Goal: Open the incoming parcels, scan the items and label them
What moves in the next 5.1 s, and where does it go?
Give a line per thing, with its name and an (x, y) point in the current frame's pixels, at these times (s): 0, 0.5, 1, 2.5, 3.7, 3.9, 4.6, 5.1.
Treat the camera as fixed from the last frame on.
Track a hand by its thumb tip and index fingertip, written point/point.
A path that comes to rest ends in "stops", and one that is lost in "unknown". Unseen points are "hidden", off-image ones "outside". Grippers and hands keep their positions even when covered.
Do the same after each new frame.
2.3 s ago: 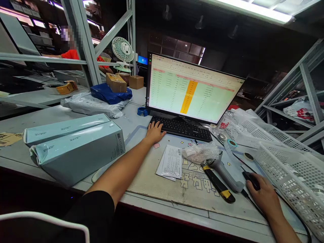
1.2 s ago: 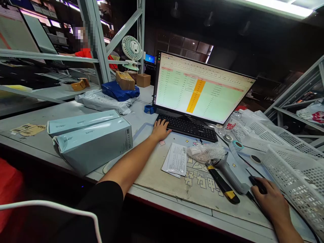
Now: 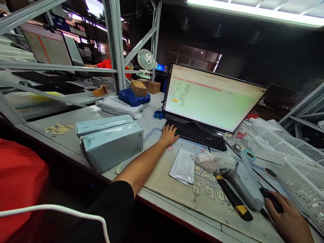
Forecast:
grey barcode scanner: (240, 183) (240, 183) (240, 183) (240, 183) (235, 178) (241, 179) (235, 184) (240, 184)
black computer mouse: (272, 200) (272, 199) (273, 200) (274, 200) (284, 207) stops
stack of white printed sachets: (183, 166) (183, 166) (183, 166) (183, 166) (183, 166) (183, 166) (183, 166) (182, 176)
left hand: (179, 135)/(176, 128) (179, 135)/(176, 128) (179, 136)/(178, 130) (180, 136)/(180, 131) (191, 176)/(194, 155) (196, 179)/(196, 157) (195, 181)/(196, 158) (192, 171)/(191, 155)
right hand: (266, 197)/(267, 192) (266, 197)/(268, 191) (269, 199)/(270, 192) (269, 197)/(271, 192) (240, 187)/(243, 178) (244, 192)/(245, 193) (242, 197)/(242, 196) (245, 189)/(248, 181)

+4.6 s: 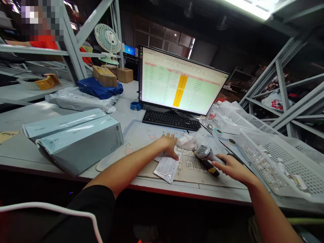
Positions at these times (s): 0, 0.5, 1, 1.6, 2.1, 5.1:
grey barcode scanner: (208, 155) (212, 155) (216, 158) stops
stack of white printed sachets: (168, 167) (166, 160) (165, 153) (165, 154) (163, 151) hidden
left hand: (177, 161)/(177, 142) (174, 153)/(172, 140) (173, 147)/(168, 141) (174, 147)/(168, 141) (169, 141)/(166, 137) (81, 149)/(30, 134)
right hand: (211, 162)/(212, 162) (214, 157)/(217, 151) (230, 158)/(232, 154) (229, 160)/(230, 155) (230, 158)/(231, 153) (124, 106)/(116, 113)

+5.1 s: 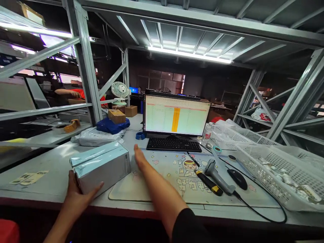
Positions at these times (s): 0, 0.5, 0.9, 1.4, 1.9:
light blue carton: (103, 170) (181, 205) outside hidden hidden
light blue carton: (94, 153) (192, 179) outside hidden hidden

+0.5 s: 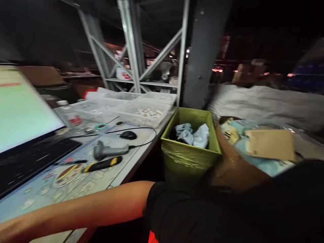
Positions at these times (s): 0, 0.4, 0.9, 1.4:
light blue carton: outside (166, 140) (244, 153) (310, 154)
light blue carton: (17, 225) (163, 116) (292, 134) (284, 143)

